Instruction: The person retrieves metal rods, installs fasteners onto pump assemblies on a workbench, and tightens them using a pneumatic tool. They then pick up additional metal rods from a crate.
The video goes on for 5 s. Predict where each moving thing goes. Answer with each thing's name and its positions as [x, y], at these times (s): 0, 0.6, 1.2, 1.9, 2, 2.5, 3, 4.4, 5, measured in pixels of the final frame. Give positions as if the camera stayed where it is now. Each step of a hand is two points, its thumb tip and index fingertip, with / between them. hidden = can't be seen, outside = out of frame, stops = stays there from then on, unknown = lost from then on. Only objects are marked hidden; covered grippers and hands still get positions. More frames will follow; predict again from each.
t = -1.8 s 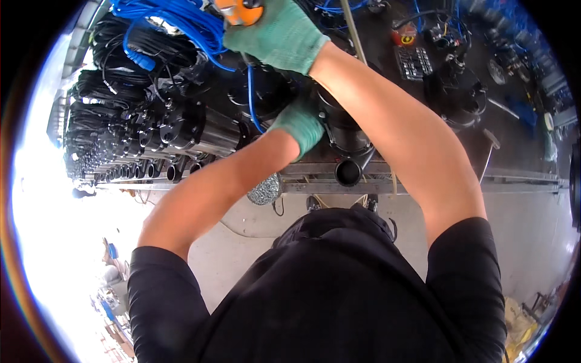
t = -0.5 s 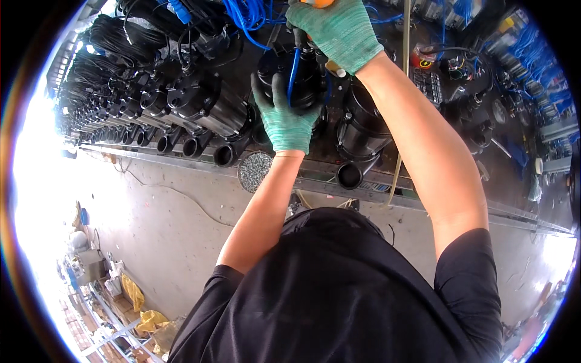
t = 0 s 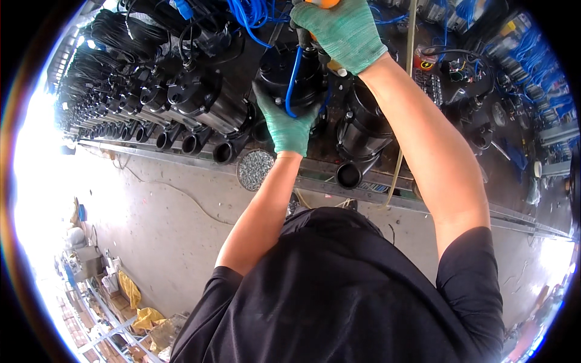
orange pneumatic impact wrench: [321, 7] [339, 15] [490, 64] [429, 118] [422, 124] [420, 101] [527, 55] outside [331, 1]
black and steel pump with blue cable: [289, 89] [290, 92] [298, 98] [298, 98] [298, 98] [298, 98] [298, 98] [300, 109] [305, 110]
left hand: [323, 102]/[265, 77] [281, 99]/[275, 82] [272, 44]/[276, 28] [342, 86]/[349, 82] [348, 87]/[353, 80] [336, 81]/[335, 83] [339, 70]/[337, 61] [326, 70]/[324, 60] [329, 71]/[323, 61]
right hand: [294, 9]/[298, 10] outside [468, 66]/[461, 38] [384, 114]/[381, 105] [383, 118]/[383, 102] [385, 98]/[388, 84] [503, 35]/[498, 10] [307, 5]/outside [298, 6]/outside

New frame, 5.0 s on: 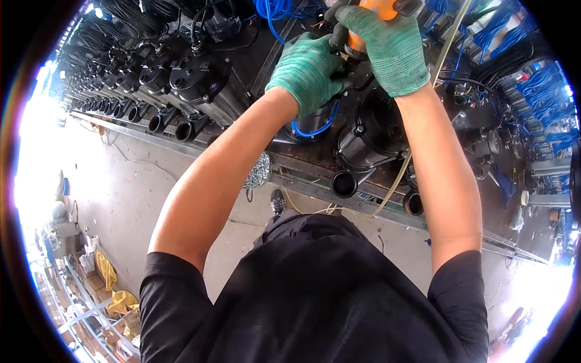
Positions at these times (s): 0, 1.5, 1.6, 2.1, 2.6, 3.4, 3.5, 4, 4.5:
orange pneumatic impact wrench: [374, 13] [362, 16] [365, 9] [501, 80] [546, 140] [533, 173] [532, 171] [530, 174] [538, 188]
black and steel pump with blue cable: [313, 113] [312, 112] [312, 113] [298, 82] [298, 82] [282, 71] [281, 71] [301, 74] [337, 94]
long steel socket extension: hidden hidden hidden hidden [453, 202] [452, 227] [448, 226] [445, 229] [449, 244]
left hand: [346, 79]/[341, 67] [351, 77]/[343, 61] [350, 73]/[345, 58] [420, 75]/[396, 79] [331, 58]/[315, 28] [266, 12]/[256, 9] [266, 13]/[255, 9] [291, 21]/[280, 12] [334, 55]/[334, 30]
right hand: [339, 9]/outside [332, 9]/[337, 4] [329, 2]/outside [500, 62]/[480, 34] [546, 153]/[536, 89] [530, 186]/[525, 130] [529, 184]/[521, 127] [527, 184]/[521, 127] [533, 202]/[533, 144]

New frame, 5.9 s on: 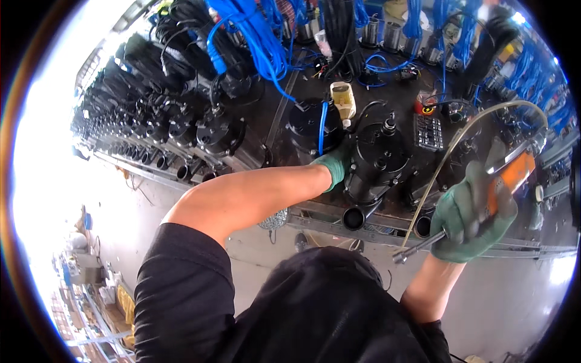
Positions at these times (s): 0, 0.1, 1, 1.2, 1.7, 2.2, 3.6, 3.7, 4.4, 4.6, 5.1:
orange pneumatic impact wrench: [510, 176] [505, 159] [354, 60] [338, 59] [345, 75] [385, 133] [390, 311] [386, 311] [373, 294] [383, 299] [446, 322]
long steel socket extension: [418, 247] [410, 230] [304, 144] hidden hidden hidden hidden hidden hidden hidden hidden
short metal rod bit: hidden hidden hidden hidden hidden hidden [331, 234] [331, 234] [324, 233] [342, 262] [379, 311]
left hand: [373, 162]/[382, 163] [361, 188]/[367, 184] [328, 164]/[302, 136] [327, 162]/[302, 135] [332, 166]/[305, 142] [322, 221]/[322, 213] [320, 239]/[321, 237] [322, 236]/[324, 234] [321, 232]/[322, 230] [335, 262]/[338, 259] [367, 312]/[379, 307]
right hand: [508, 186]/[491, 133] [502, 167]/[482, 114] [332, 71]/[323, 71] [316, 76]/[312, 75] [323, 92]/[320, 99] [367, 140]/[361, 149] [389, 310]/[391, 306] [385, 309]/[387, 305] [373, 293]/[371, 291] [382, 298]/[382, 294] [436, 318]/[445, 304]

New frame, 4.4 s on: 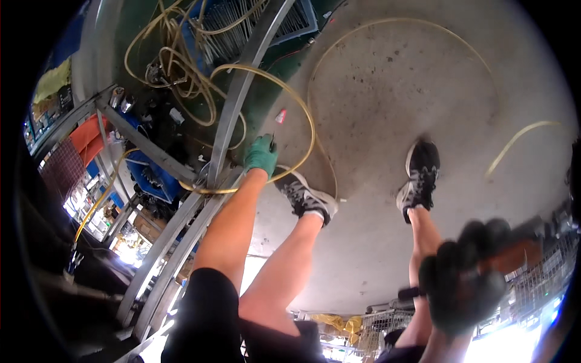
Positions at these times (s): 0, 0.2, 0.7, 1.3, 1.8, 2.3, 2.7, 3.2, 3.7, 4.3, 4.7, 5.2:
short metal rod bit: [272, 142] [302, 216] hidden hidden hidden hidden hidden hidden hidden hidden hidden hidden
left hand: [273, 145]/[271, 141] [301, 219]/[299, 203] unknown

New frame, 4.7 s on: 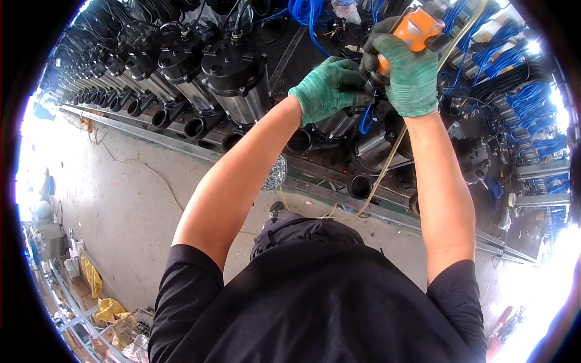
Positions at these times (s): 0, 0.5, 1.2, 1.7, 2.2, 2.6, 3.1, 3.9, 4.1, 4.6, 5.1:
orange pneumatic impact wrench: [412, 34] [411, 34] [412, 35] [411, 34] [412, 35] [412, 35] [456, 22] [443, 39] [435, 34] [434, 34] [431, 39]
black and steel pump with blue cable: [339, 120] [338, 119] [338, 119] [337, 119] [337, 119] [337, 119] [341, 116] [344, 107] stops
left hand: [365, 101]/[367, 90] [363, 101]/[367, 89] [365, 104]/[369, 91] [364, 105]/[368, 92] [362, 102]/[366, 91] [367, 105]/[370, 92] [374, 82]/[379, 74] [393, 86]/[391, 77] [388, 85]/[382, 75] [394, 86]/[384, 77] [398, 84]/[387, 71]
right hand: [378, 37]/[378, 30] [378, 39]/[378, 29] [379, 38]/[379, 27] [376, 37]/[379, 29] [377, 38]/[379, 30] [375, 39]/[377, 31] [421, 16]/[411, 4] [418, 36]/[416, 34] [409, 33]/[408, 27] [411, 33]/[411, 29] [410, 31]/[412, 31]

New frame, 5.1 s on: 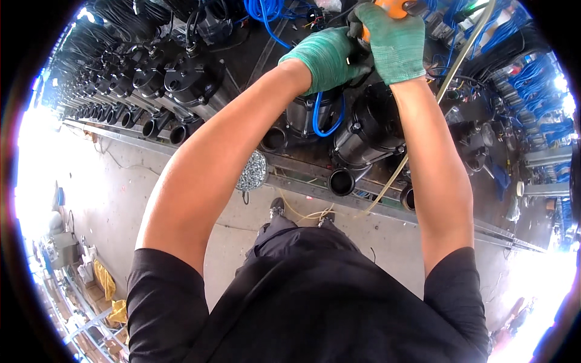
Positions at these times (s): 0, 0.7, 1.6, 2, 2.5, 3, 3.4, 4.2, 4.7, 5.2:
orange pneumatic impact wrench: [387, 9] [354, 30] [358, 21] [365, 14] [368, 5] [372, 3] outside [419, 11] [308, 5] [314, 16]
black and steel pump with blue cable: [313, 103] [303, 100] [301, 99] [302, 98] [300, 99] [303, 94] [301, 92] [315, 115] [282, 109] [253, 97]
left hand: [366, 68]/[354, 55] [340, 77]/[358, 64] [343, 75]/[341, 64] [335, 74]/[345, 61] [338, 79]/[347, 71] [349, 75]/[354, 64] [362, 61]/[363, 41] [350, 84]/[356, 59] [301, 90]/[307, 62] [251, 65]/[273, 19]
right hand: [360, 5]/[363, 5] [339, 5]/[342, 5] [337, 0]/[343, 3] [337, 5]/[341, 9] [337, 11]/[338, 12] [335, 12]/[335, 2] outside [373, 8]/outside [266, 25]/[268, 12] [270, 33]/[275, 19]

